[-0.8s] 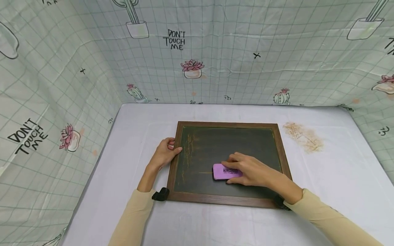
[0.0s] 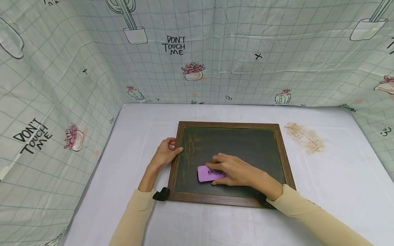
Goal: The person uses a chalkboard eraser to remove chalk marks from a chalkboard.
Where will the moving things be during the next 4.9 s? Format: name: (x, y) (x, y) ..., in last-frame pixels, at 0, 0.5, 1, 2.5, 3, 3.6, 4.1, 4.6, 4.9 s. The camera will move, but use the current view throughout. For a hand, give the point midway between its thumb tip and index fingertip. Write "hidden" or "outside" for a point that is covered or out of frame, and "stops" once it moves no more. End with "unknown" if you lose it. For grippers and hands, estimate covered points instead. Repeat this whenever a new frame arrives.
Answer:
purple chalkboard eraser: (212, 174) (207, 175) (214, 175) (246, 171) (255, 170) (262, 162) (271, 152) (278, 145) (283, 141)
right hand: (210, 174) (206, 176) (212, 175) (245, 172) (253, 172) (260, 163) (269, 154) (276, 147) (280, 144)

